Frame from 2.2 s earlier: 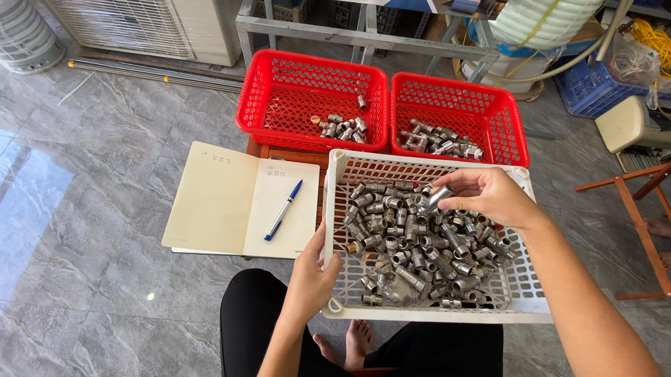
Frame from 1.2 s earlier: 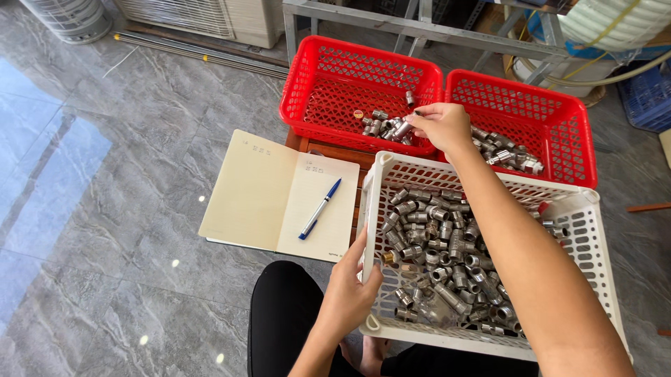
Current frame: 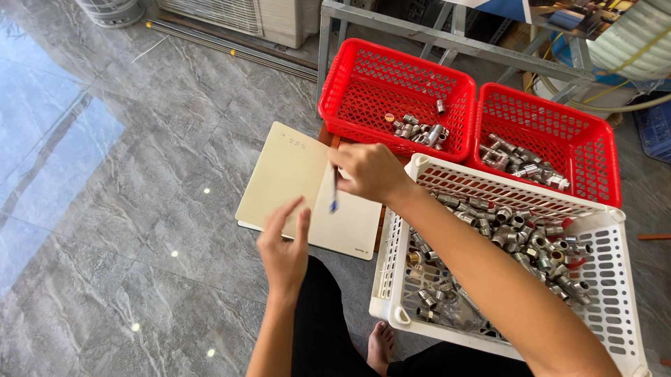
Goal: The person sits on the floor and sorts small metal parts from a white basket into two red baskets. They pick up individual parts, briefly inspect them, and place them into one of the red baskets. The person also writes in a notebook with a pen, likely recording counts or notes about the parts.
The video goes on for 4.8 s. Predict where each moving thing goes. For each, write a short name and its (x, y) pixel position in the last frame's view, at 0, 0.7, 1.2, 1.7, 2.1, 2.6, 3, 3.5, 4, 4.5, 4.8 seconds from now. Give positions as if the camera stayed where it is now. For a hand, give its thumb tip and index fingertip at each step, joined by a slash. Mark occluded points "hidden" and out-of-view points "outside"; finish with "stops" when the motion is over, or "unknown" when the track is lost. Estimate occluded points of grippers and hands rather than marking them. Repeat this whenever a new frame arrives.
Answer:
blue and white pen: (334, 186) (334, 140) (332, 142) (323, 157) (331, 206) (343, 203) stops
short brass-ended fitting: (415, 257) (415, 257) (415, 257) (415, 257) (415, 257) (415, 257) (415, 257) (412, 258) (437, 247) (451, 133) (442, 144)
left hand: (308, 208)/(301, 194) (266, 203)/(244, 193) (264, 204)/(245, 191) (266, 204)/(245, 193) (270, 210)/(233, 192) (422, 256)/(400, 210) (415, 260)/(404, 216) (415, 260)/(406, 216) (415, 258)/(407, 218) (346, 226)/(329, 206) (328, 228)/(325, 209)
right hand: (332, 178)/(336, 165) (302, 148)/(308, 148) (303, 148)/(309, 150) (310, 154)/(316, 152) (343, 183)/(333, 178) (434, 253)/(441, 247) (462, 252)/(452, 226) (420, 266)/(419, 253) (439, 260)/(427, 247) (449, 138)/(454, 123) (447, 146)/(447, 140)

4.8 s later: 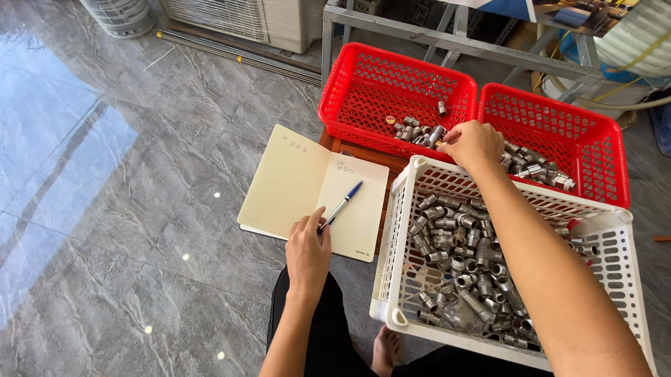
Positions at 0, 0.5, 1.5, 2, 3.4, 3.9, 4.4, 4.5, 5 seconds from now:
blue and white pen: (341, 205) (335, 184) (334, 146) (337, 149) (345, 200) stops
silver tee fitting: hidden hidden hidden hidden hidden (522, 288) (536, 282) (532, 275) (530, 151)
left hand: (326, 228)/(323, 210) (325, 218)/(313, 201) (271, 211)/(244, 198) (272, 211)/(242, 195) (404, 251)/(382, 214) (411, 265)/(404, 220) stops
right hand: (446, 146)/(447, 141) (385, 153)/(375, 135) (310, 150)/(312, 149) (308, 152)/(315, 152) (434, 229)/(431, 218) (499, 296)/(523, 287) (530, 296)/(526, 290) (536, 284)/(526, 277) (535, 160)/(540, 150)

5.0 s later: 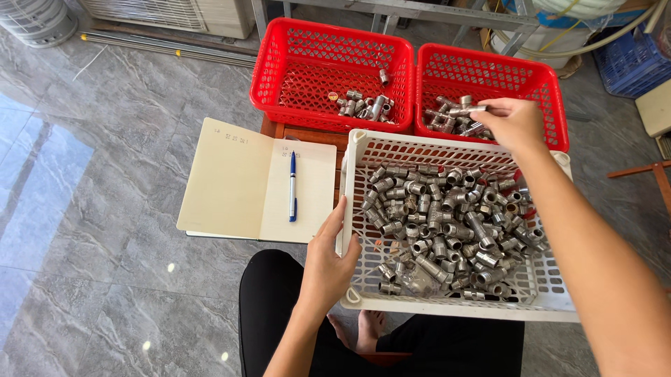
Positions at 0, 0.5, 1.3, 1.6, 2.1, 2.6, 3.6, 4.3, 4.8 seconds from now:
blue and white pen: (292, 186) (292, 186) (285, 189) (317, 125) (319, 132) (318, 134) (293, 199) stops
silver tee fitting: (468, 108) (449, 113) hidden hidden hidden hidden hidden hidden hidden
threaded steel pipe fitting: hidden hidden hidden hidden hidden hidden hidden (474, 197) (458, 182)
left hand: (355, 238)/(345, 194) (323, 211)/(320, 199) (272, 215)/(259, 199) (306, 216)/(280, 193) (310, 221)/(284, 196) (310, 221)/(284, 195) (278, 242)/(259, 195) (362, 226)/(349, 191) (361, 225)/(349, 190)
right hand: (473, 116)/(477, 105) (451, 118)/(464, 111) (292, 176)/(288, 161) (288, 145)/(291, 140) (291, 152)/(300, 153) (293, 153)/(302, 153) (309, 164)/(303, 166) (474, 207)/(469, 191) (466, 187)/(462, 176)

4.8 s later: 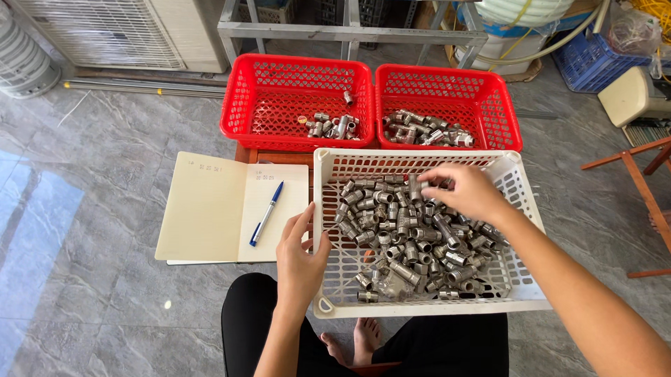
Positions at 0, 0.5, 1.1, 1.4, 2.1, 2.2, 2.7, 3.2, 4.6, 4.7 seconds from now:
blue and white pen: (266, 214) (266, 214) (266, 214) (268, 207) (286, 179) (287, 160) (274, 158) (279, 161) (266, 212) (266, 212)
threaded steel pipe fitting: (417, 187) (413, 116) (422, 116) hidden hidden hidden hidden hidden hidden hidden
left hand: (326, 237)/(313, 205) (324, 239)/(310, 205) (321, 229)/(310, 204) (274, 232)/(265, 212) (240, 222)/(241, 208) (260, 227)/(241, 211) (266, 232)/(244, 213) (267, 231)/(244, 213) (295, 234)/(280, 213) (320, 241)/(295, 210)
right hand: (424, 191)/(421, 181) (415, 120)/(419, 108) (431, 122)/(428, 113) (396, 97)/(392, 86) (255, 179)/(269, 179) (263, 168)/(263, 158) (261, 170)/(264, 167) (265, 170)/(270, 168) (356, 184)/(354, 178) (421, 188)/(421, 180)

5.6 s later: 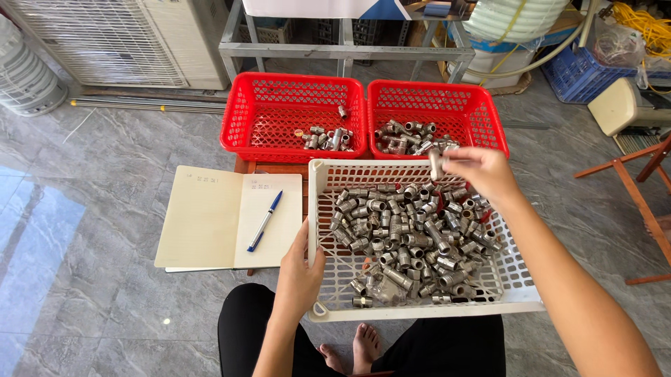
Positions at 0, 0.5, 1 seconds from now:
threaded steel pipe fitting: (436, 163) (421, 130) hidden
left hand: (319, 248)/(310, 218) (317, 243)/(306, 221) (261, 239)/(252, 224)
right hand: (444, 166)/(445, 154) (416, 125)/(427, 126) (320, 157)/(316, 153)

